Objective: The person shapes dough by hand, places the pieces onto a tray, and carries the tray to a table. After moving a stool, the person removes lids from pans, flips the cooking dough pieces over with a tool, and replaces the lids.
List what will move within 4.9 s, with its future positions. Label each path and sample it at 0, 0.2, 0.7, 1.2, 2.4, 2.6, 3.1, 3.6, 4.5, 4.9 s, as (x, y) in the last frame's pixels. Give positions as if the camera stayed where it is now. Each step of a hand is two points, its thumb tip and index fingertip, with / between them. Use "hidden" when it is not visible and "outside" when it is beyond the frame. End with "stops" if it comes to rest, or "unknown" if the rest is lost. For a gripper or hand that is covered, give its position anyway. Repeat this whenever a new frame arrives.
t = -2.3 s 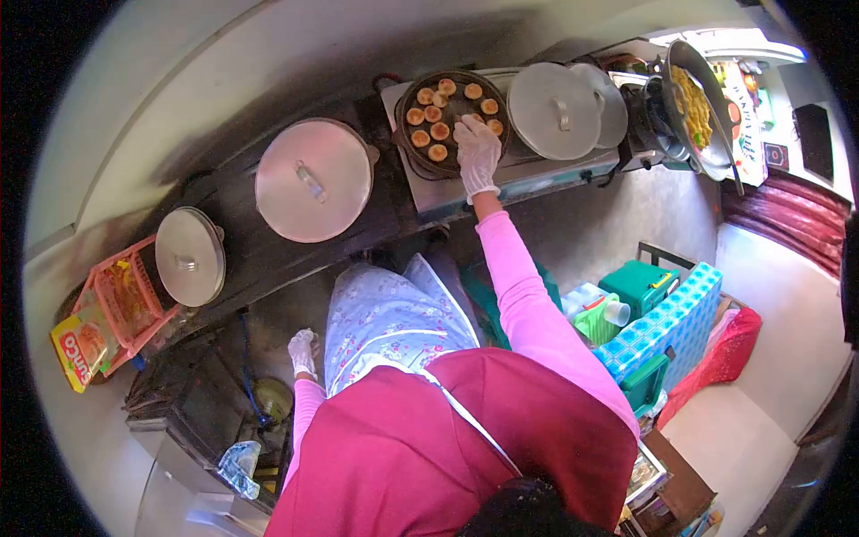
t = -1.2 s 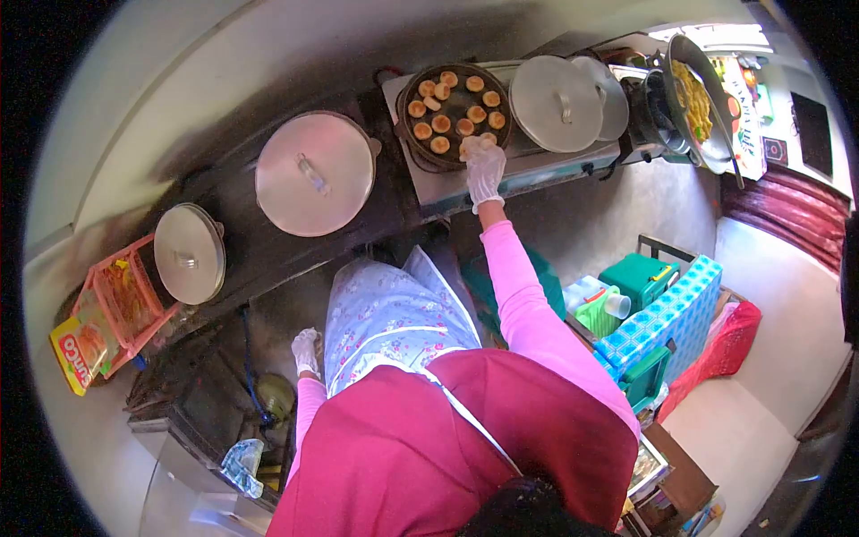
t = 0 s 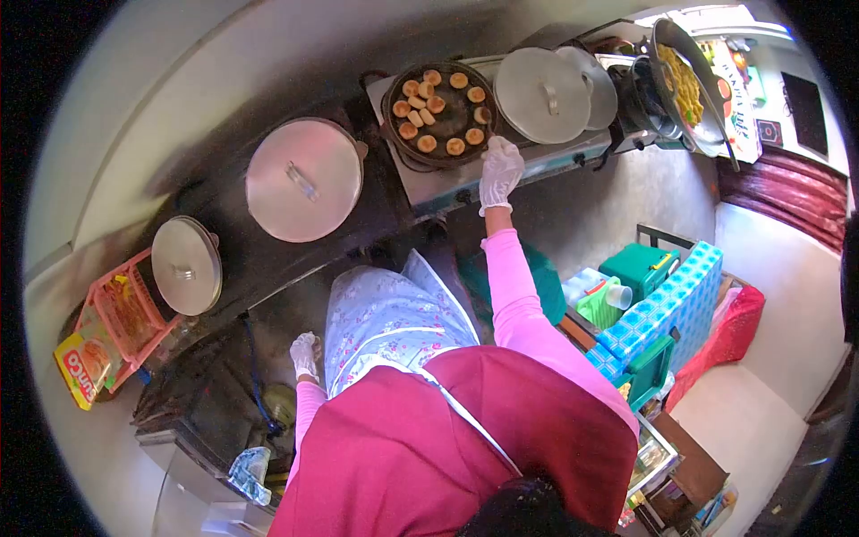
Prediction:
small metal spatula with wooden handle: (489, 128) (497, 131) (469, 128) (457, 119) (474, 136) (467, 130) (458, 123) (469, 96) (466, 117) (451, 125)
round browned dough piece: (482, 115) (482, 116) (450, 109) hidden (459, 98) stops
round browned dough piece: (436, 103) (435, 103) (435, 103) (434, 102) (441, 100) (441, 100) (446, 88) (444, 83) (438, 109) (427, 103)
right hand: (496, 140)/(493, 138) (501, 138)/(504, 139) (483, 136)/(479, 136) (472, 125)/(471, 124) (483, 147)/(484, 145) (480, 140)/(479, 141) (465, 128)/(465, 129) (473, 103)/(474, 100) (477, 124)/(479, 125) (467, 136)/(466, 134)

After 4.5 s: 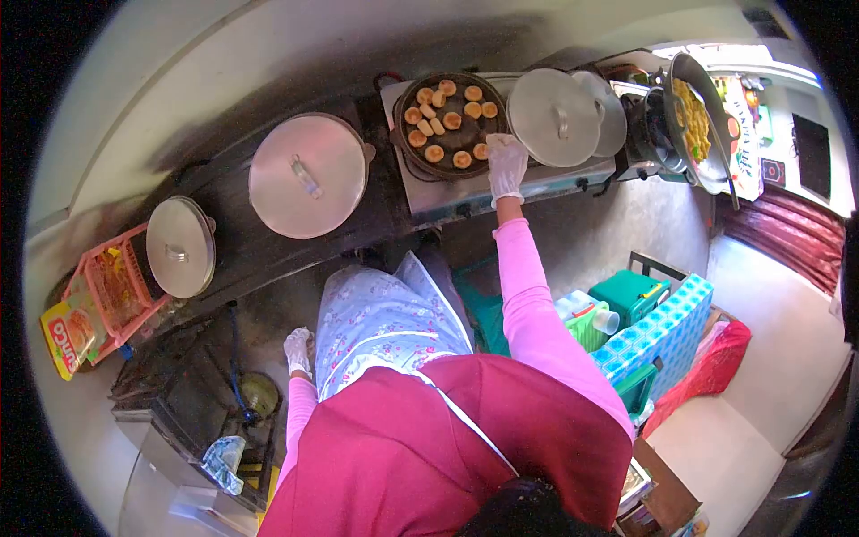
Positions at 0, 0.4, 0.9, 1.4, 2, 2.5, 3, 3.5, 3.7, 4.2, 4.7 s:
small metal spatula with wooden handle: (479, 132) (463, 137) (447, 150) (444, 148) (447, 148) (492, 140) (451, 132) (453, 131) (456, 113) (448, 105) (441, 98)
round browned dough piece: (425, 128) (425, 128) (425, 128) (425, 128) (439, 133) (467, 133) (457, 132) stops
round browned dough piece: (452, 119) (442, 112) (445, 114) (445, 114) (460, 98) (453, 97) stops
round browned dough piece: (436, 125) (436, 125) (436, 125) (441, 123) (461, 115) (461, 115) (438, 122) (439, 113) stops
left hand: (305, 328)/(309, 328) (304, 326)/(308, 328) (306, 326)/(309, 325) (306, 327)/(310, 327) (305, 327)/(307, 323) (304, 324)/(308, 325) (305, 328)/(309, 326) (304, 324)/(308, 322) (307, 320)/(310, 317) (313, 321)/(316, 318) (326, 333)/(329, 331)
right hand: (490, 139)/(491, 140) (478, 150)/(477, 148) (458, 165)/(460, 159) (449, 160)/(451, 157) (455, 158)/(458, 154) (499, 139)/(499, 148) (473, 143)/(469, 147) (467, 143)/(466, 141) (463, 127)/(465, 117) (448, 111)/(450, 107) (455, 97)/(456, 96)

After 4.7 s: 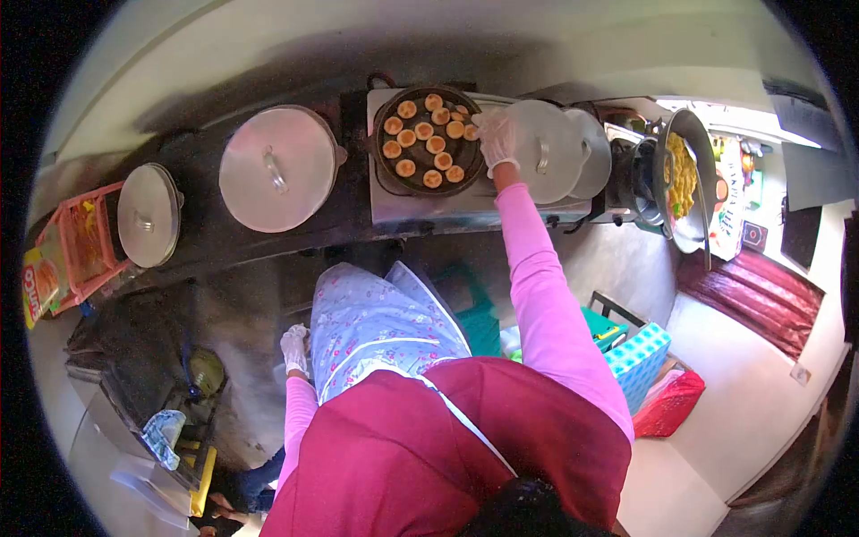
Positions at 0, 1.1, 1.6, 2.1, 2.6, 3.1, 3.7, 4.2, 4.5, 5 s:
small metal spatula with wooden handle: (466, 119) (439, 125) (459, 128) (459, 138) (458, 148) (462, 167) (477, 190) (454, 186) (456, 192) (464, 171)
round browned dough piece: (405, 166) (405, 166) (405, 166) (405, 166) (405, 166) (405, 166) (405, 166) (450, 172) (449, 164) (450, 162)
round browned dough piece: (440, 115) (428, 118) (457, 120) (482, 130) stops
left hand: (301, 325)/(305, 323) (301, 326)/(304, 325) (294, 324)/(297, 323) (284, 316)/(287, 316) (284, 313)/(287, 312) (285, 310)/(288, 310) (286, 311)/(289, 311) (284, 308)/(286, 305) (284, 310)/(287, 309) (282, 306)/(284, 302)
right hand: (480, 121)/(480, 121) (450, 130)/(448, 132) (466, 140)/(465, 143) (469, 151)/(470, 152) (473, 165)/(473, 164) (473, 181)/(468, 184) (485, 200)/(483, 200) (461, 204)/(465, 198) (462, 210)/(464, 208) (472, 186)/(472, 182)

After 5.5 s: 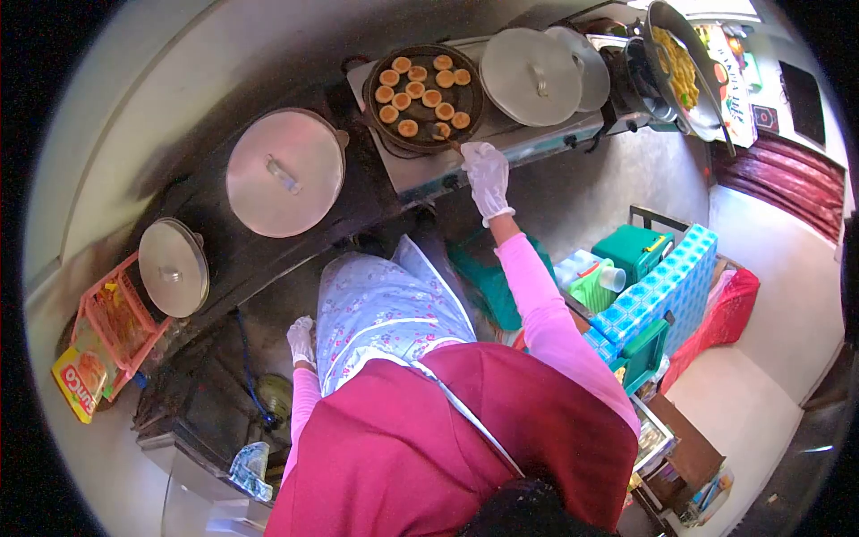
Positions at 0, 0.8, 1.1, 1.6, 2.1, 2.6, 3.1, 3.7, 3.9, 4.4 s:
small metal spatula with wooden handle: (451, 142) (424, 141) (470, 136) (441, 141) (422, 142) (473, 122) (482, 132) (448, 141) (442, 147) (458, 139)
round browned dough piece: (408, 128) (420, 109) stops
round browned dough piece: (442, 130) (442, 130) (442, 130) (412, 128) (406, 121) stops
round browned dough piece: (460, 119) (460, 119) (460, 119) (460, 119) (460, 119) (460, 119) (449, 124) (421, 137) (422, 138) (424, 130)
right hand: (464, 152)/(462, 153) (436, 151)/(440, 153) (484, 149)/(484, 148) (458, 147)/(454, 151) (439, 148)/(440, 149) (484, 125)/(485, 127) (490, 130)/(497, 129) (474, 151)/(473, 152) (467, 153)/(467, 153) (474, 148)/(478, 148)

